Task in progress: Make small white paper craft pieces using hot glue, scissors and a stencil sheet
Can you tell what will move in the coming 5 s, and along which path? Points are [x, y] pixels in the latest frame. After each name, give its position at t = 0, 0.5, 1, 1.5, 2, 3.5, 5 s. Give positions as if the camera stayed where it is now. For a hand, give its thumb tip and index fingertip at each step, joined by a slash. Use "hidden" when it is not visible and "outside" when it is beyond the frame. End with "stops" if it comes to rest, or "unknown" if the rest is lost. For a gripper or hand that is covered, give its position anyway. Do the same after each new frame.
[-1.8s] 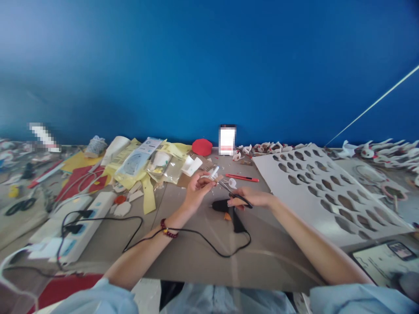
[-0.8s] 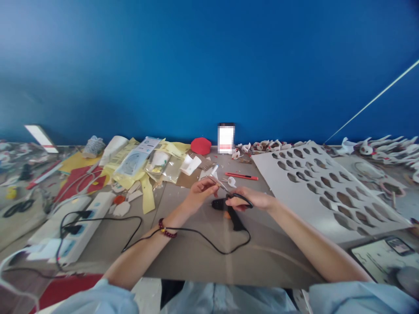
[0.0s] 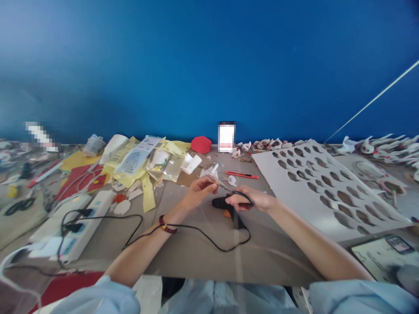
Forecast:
black-handled scissors: [231, 191] [231, 191] [231, 190] [236, 178] [235, 179] [237, 178] [225, 194]
small paper craft piece: [215, 181] [215, 182] [216, 181] [222, 186] [224, 188] [222, 190] [214, 184]
left hand: [219, 185]/[215, 189] [218, 185]/[215, 188] [217, 184]/[216, 185] [223, 189]/[222, 190] [222, 190]/[224, 190] [221, 190]/[218, 200] [214, 185]/[216, 194]
right hand: [225, 201]/[241, 208] [225, 201]/[241, 208] [226, 200]/[243, 209] [226, 190]/[227, 187] [223, 192]/[228, 189] [224, 192]/[228, 191] [218, 206]/[227, 207]

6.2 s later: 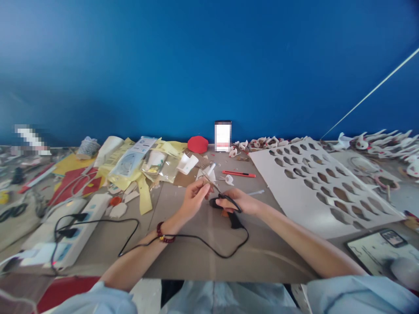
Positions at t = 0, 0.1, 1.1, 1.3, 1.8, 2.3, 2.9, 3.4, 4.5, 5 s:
black-handled scissors: [221, 194] [221, 194] [220, 194] [220, 194] [220, 192] [231, 179] [230, 180] [228, 181] [219, 195] [220, 195]
small paper craft piece: [210, 183] [210, 183] [211, 183] [211, 183] [211, 184] [217, 189] [219, 189] [219, 189] [211, 183] [211, 183]
left hand: [210, 185]/[211, 194] [211, 186]/[211, 195] [211, 185]/[210, 195] [211, 185]/[210, 195] [212, 185]/[211, 195] [218, 190]/[214, 202] [219, 190]/[214, 201] [219, 190]/[212, 202] [212, 185]/[210, 195] [211, 185]/[209, 195]
right hand: [215, 202]/[229, 209] [216, 203]/[228, 209] [215, 201]/[229, 210] [215, 203]/[227, 208] [214, 202]/[229, 210] [221, 190]/[222, 192] [220, 193]/[225, 194] [218, 195]/[224, 195] [213, 203]/[222, 211] [214, 204]/[226, 213]

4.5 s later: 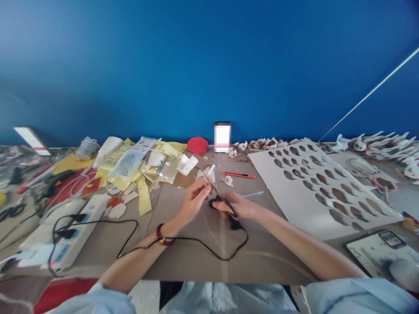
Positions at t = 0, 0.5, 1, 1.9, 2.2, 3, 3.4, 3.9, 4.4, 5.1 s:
black-handled scissors: [219, 195] [219, 196] [219, 195] [219, 194] [219, 194] [230, 180] stops
small paper craft piece: [210, 184] [211, 184] [210, 183] [212, 185] [212, 185] [218, 191] [218, 191] [214, 188] [217, 189] [219, 190]
left hand: [211, 186]/[209, 196] [211, 186]/[208, 195] [211, 185]/[208, 196] [213, 186]/[209, 197] [213, 186]/[211, 196] [220, 193]/[213, 204] [219, 191]/[212, 201] [215, 187]/[211, 198] [217, 189]/[211, 200] [218, 189]/[213, 201]
right hand: [213, 204]/[222, 212] [213, 205]/[225, 214] [214, 203]/[227, 214] [213, 201]/[226, 214] [214, 202]/[227, 214] [220, 190]/[221, 193] [220, 193]/[223, 194] stops

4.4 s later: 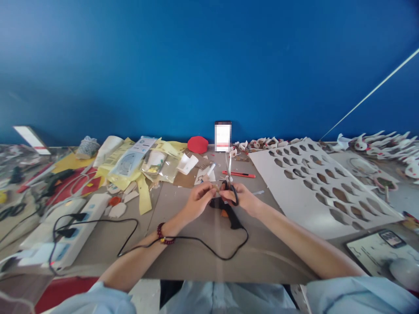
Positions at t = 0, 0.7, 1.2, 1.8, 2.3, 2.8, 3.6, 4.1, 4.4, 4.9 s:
black-handled scissors: [230, 181] [231, 181] [228, 184] [232, 179] [232, 180] [233, 177] [232, 179] [231, 180] [231, 182] [227, 195]
left hand: [217, 188]/[211, 199] [218, 189]/[213, 200] [216, 188]/[212, 198] [220, 194]/[216, 203] [220, 195]/[217, 204] [222, 196]/[222, 204] [219, 190]/[215, 199] [219, 192]/[214, 202] [212, 187]/[209, 195] [213, 189]/[210, 198]
right hand: [219, 193]/[222, 195] [220, 194]/[225, 195] [221, 196]/[226, 197] [222, 193]/[224, 192] [222, 192]/[224, 191] [222, 187]/[225, 189] [220, 191]/[224, 191] [219, 194]/[223, 193] [222, 195]/[227, 194] [223, 207]/[228, 209]

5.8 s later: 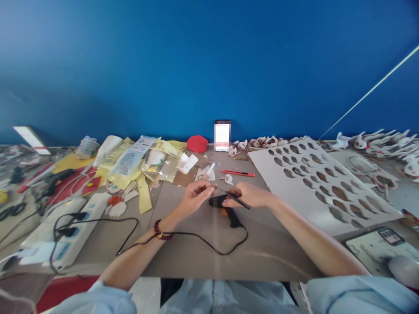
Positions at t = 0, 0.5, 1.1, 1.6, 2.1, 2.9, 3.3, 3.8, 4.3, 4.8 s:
black-handled scissors: [228, 194] [227, 192] [229, 194] [230, 194] [230, 193] [235, 185] [227, 190] [228, 190] [232, 178] [228, 182]
small paper craft piece: [214, 186] [213, 183] [214, 186] [214, 186] [214, 186] [207, 180] [215, 187] [216, 187] [219, 189] [213, 183]
right hand: [225, 207]/[238, 207] [220, 203]/[236, 205] [225, 207]/[240, 206] [227, 206]/[243, 204] [227, 205]/[244, 203] [228, 195]/[230, 192] [226, 190]/[221, 185] [225, 189]/[224, 189] [219, 188]/[223, 192] [219, 197]/[225, 194]

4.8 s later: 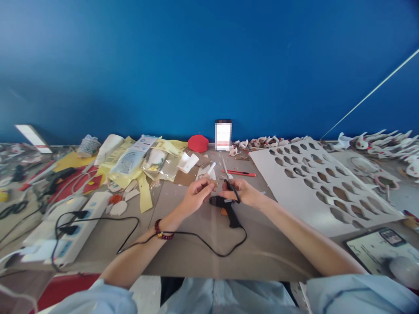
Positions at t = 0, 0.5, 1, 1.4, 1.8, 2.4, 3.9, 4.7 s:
black-handled scissors: [229, 181] [228, 194] [230, 195] [229, 193] [228, 193] [229, 195] [226, 194] [224, 194]
right hand: [220, 197]/[226, 193] [223, 207]/[230, 205] [227, 207]/[241, 205] [225, 205]/[243, 203] [223, 203]/[240, 203] [223, 205]/[240, 204] [218, 204]/[234, 207] [217, 203]/[230, 209]

